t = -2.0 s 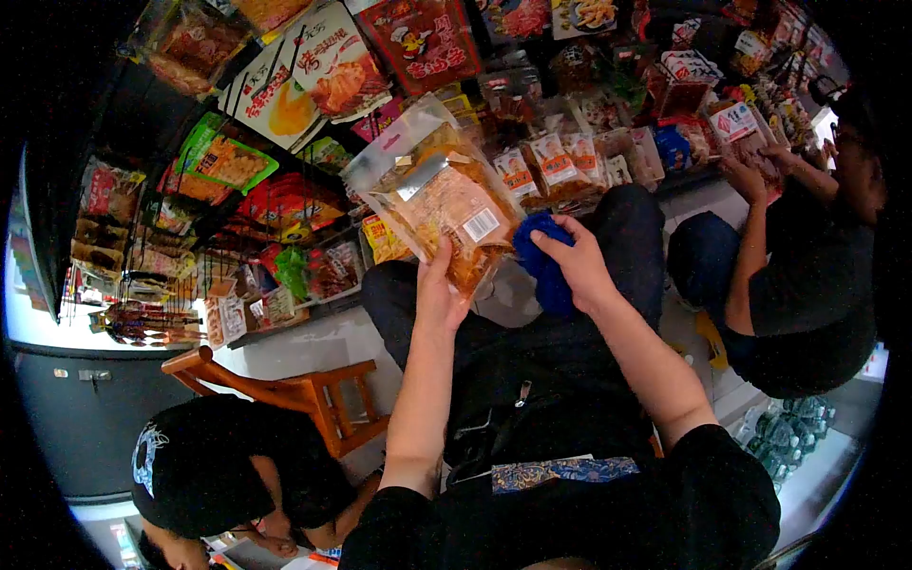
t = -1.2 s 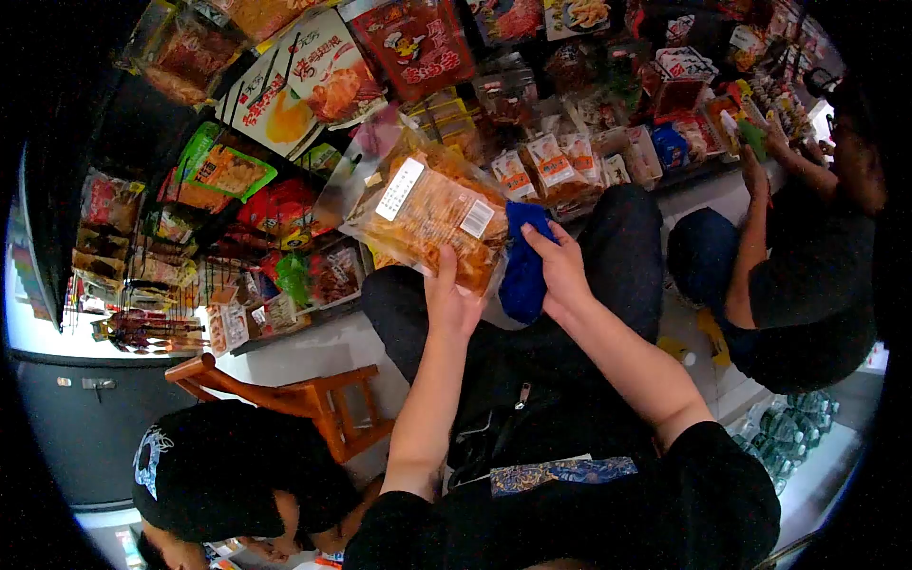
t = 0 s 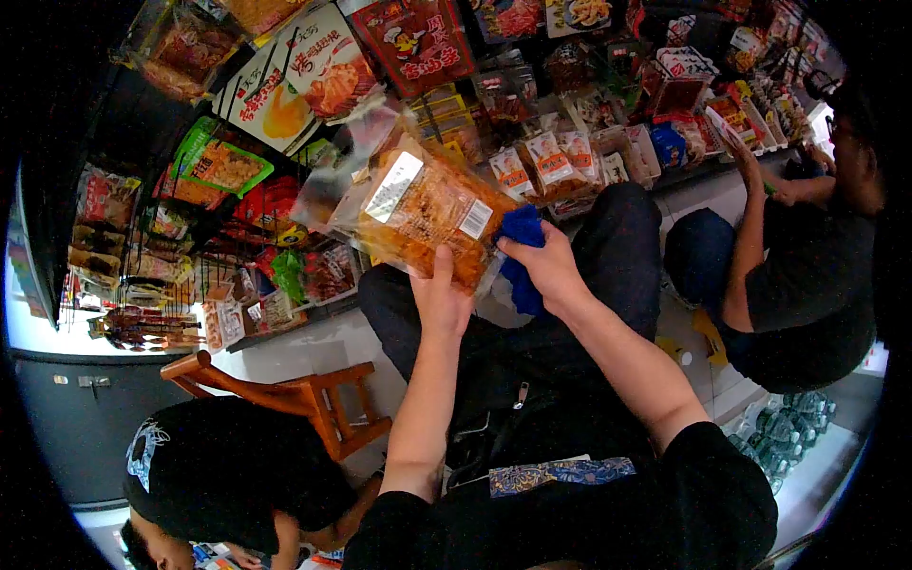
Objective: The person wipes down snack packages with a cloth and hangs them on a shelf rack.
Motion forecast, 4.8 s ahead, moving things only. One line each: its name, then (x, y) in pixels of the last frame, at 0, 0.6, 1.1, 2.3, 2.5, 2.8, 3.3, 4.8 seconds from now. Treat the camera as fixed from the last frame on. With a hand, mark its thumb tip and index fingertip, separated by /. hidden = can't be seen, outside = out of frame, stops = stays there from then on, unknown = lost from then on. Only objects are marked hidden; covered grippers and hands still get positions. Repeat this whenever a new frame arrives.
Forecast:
clear bag of orange snacks: (425, 208) (433, 210) (428, 212) (395, 217) (370, 219) (395, 226) (421, 219) (440, 211)
blue cloth: (523, 254) (527, 242) (526, 242) (498, 275) (532, 249) (530, 226) (532, 147) (540, 165)
left hand: (440, 245)/(431, 222) (452, 246)/(431, 226) (472, 247)/(465, 225) (436, 242)/(427, 225) (412, 247)/(400, 232) (425, 258)/(418, 237) (442, 256)/(438, 234) (462, 279)/(453, 242)
right hand: (502, 241)/(509, 230) (508, 234)/(513, 220) (508, 227)/(515, 213) (484, 265)/(490, 255) (532, 212)/(528, 217) (534, 185)/(532, 190) (530, 163)/(541, 130) (483, 256)/(494, 198)

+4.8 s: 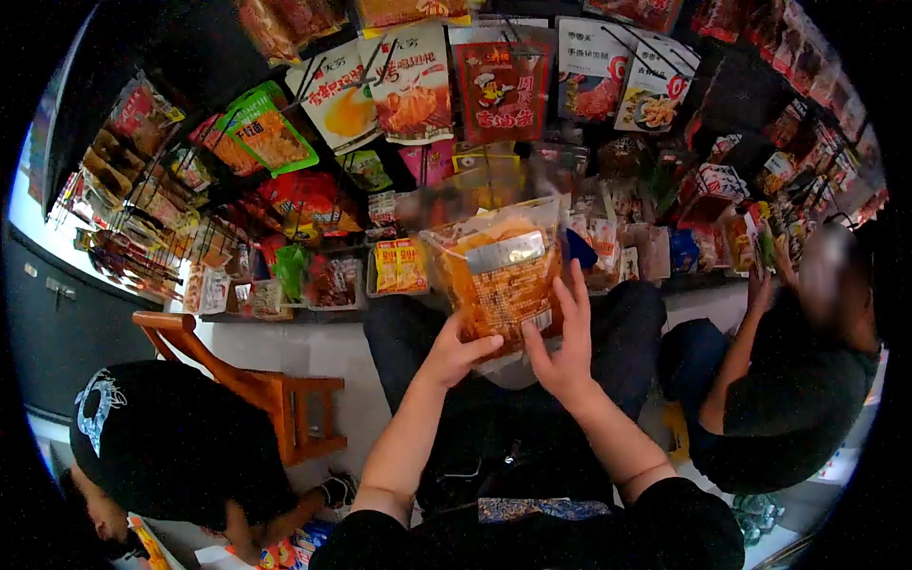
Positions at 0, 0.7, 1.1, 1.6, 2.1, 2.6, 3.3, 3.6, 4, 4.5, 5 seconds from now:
clear bag of orange snacks: (499, 271) (516, 238) (585, 229) (586, 202) (596, 206) (594, 205) outside outside outside outside outside
left hand: (500, 338)/(494, 300) (519, 337)/(499, 296) (531, 327)/(514, 265) (556, 275)/(543, 232) (571, 278)/(551, 219) (565, 277)/(544, 219) outside outside outside outside outside
right hand: (529, 324)/(559, 277) (518, 366)/(571, 287) (583, 295)/(594, 246) (628, 271)/(624, 228) (648, 255)/(641, 221) (650, 254)/(644, 220) (675, 5)/outside outside outside outside outside

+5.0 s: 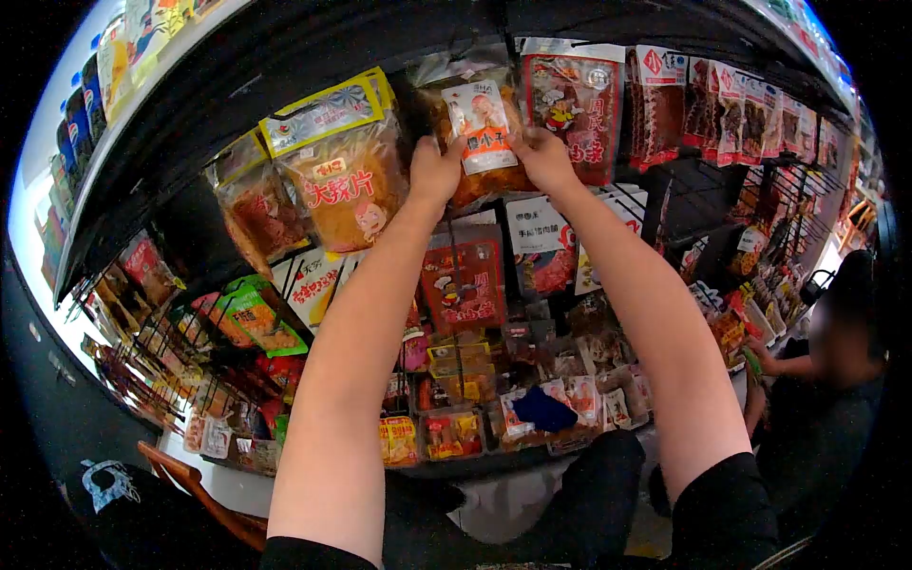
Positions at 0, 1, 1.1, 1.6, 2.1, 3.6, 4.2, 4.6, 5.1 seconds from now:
clear bag of orange snacks: (476, 128) (504, 198) hidden hidden hidden hidden hidden hidden hidden
blue cloth: (543, 409) (543, 409) (543, 409) (543, 409) (536, 404) (486, 497) (493, 475) (501, 471) (503, 469)
left hand: (463, 140)/(442, 138) (476, 191)/(468, 187) (494, 300)/(498, 297) (478, 510)/(474, 505) (496, 498)/(495, 495) (485, 489)/(482, 474) (478, 477)/(474, 462) (471, 475)/(465, 464) (459, 486)/(462, 464)
right hand: (508, 136)/(519, 134) (555, 210)/(558, 197) (570, 321)/(568, 309) (558, 443)/(560, 436) (548, 429)/(553, 408) (502, 478)/(501, 468) (528, 456)/(526, 451) (544, 450)/(539, 447) (552, 438)/(550, 435)

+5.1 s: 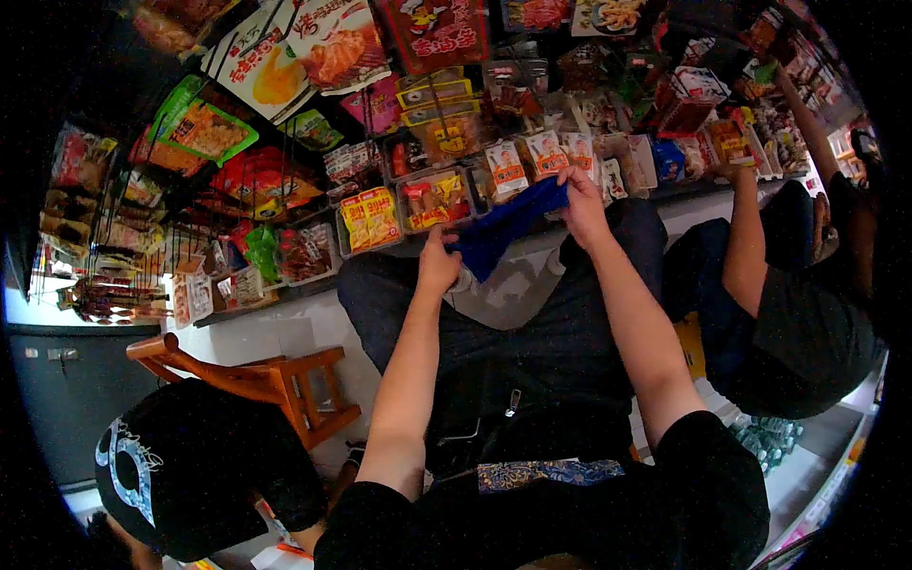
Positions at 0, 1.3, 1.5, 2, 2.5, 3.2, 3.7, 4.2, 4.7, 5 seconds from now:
blue cloth: (506, 225) (485, 247) (481, 235) (491, 222) (478, 236) (501, 229) (503, 234) (495, 228) stops
left hand: (454, 253)/(454, 225) (449, 221)/(463, 206) (459, 231)/(465, 205) (451, 219)/(453, 205) (431, 220)/(448, 208) (459, 237)/(455, 218) (436, 230)/(424, 221) (436, 225)/(421, 215) (429, 229)/(426, 219) (424, 227)/(421, 219)
right hand: (560, 187)/(558, 183) (532, 199)/(523, 205) (512, 230)/(508, 230) (547, 178)/(542, 174) (528, 199)/(519, 204) (548, 192)/(547, 179) (548, 193)/(550, 188) stops

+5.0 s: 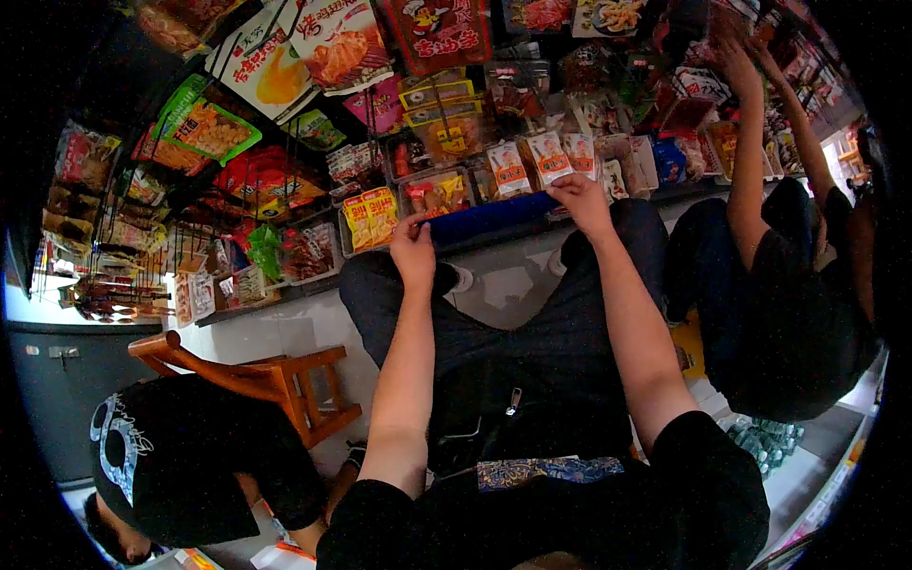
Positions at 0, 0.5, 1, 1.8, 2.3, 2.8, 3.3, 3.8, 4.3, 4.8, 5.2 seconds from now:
blue cloth: (490, 219) (487, 220) (482, 223) (503, 243) (484, 228) (476, 225) (478, 222) (480, 202) (478, 213) (483, 218) (485, 216)
left hand: (426, 226)/(422, 217) (423, 225)/(419, 218) (417, 225)/(416, 218) (462, 218)/(467, 211) (451, 219)/(453, 213) (415, 211)/(419, 206) (407, 211)/(411, 208) (404, 200)/(406, 194) (400, 203)/(401, 196) (407, 219)/(407, 205) (411, 228)/(412, 206)
right hand: (549, 192)/(553, 187) (549, 194)/(549, 187) (553, 194)/(551, 186) (513, 239)/(512, 225) (523, 212)/(522, 204) (534, 213)/(528, 197) (537, 196)/(539, 185) (542, 183)/(546, 179) (539, 189)/(537, 185) (551, 182)/(543, 184) (551, 185)/(546, 188)

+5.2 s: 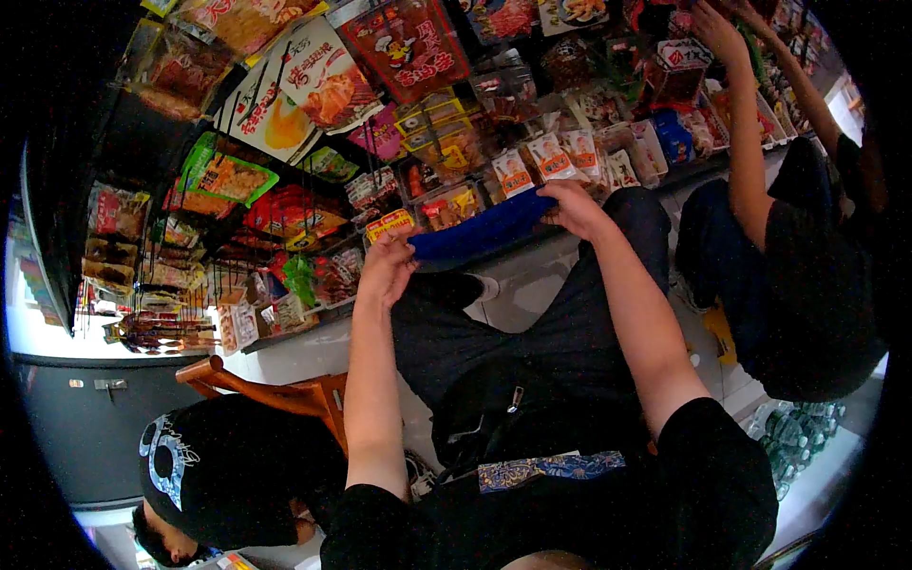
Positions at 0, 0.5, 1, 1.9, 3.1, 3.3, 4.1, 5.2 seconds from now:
blue cloth: (479, 228) (468, 235) (464, 238) (461, 235) (476, 227) (474, 225) (479, 221) (483, 220)
left hand: (411, 248)/(409, 228) (404, 242)/(404, 222) (397, 227)/(397, 208) (404, 216)/(404, 198) (401, 218)/(402, 205) (400, 219)/(401, 206) (410, 218)/(408, 211) (421, 237)/(411, 233)
right hand: (541, 189)/(537, 192) (527, 206)/(538, 213) (540, 241)/(545, 242) (536, 234)/(525, 231) (536, 188)/(533, 193) (534, 190)/(534, 187) (538, 185)/(541, 181) (546, 187)/(545, 175)

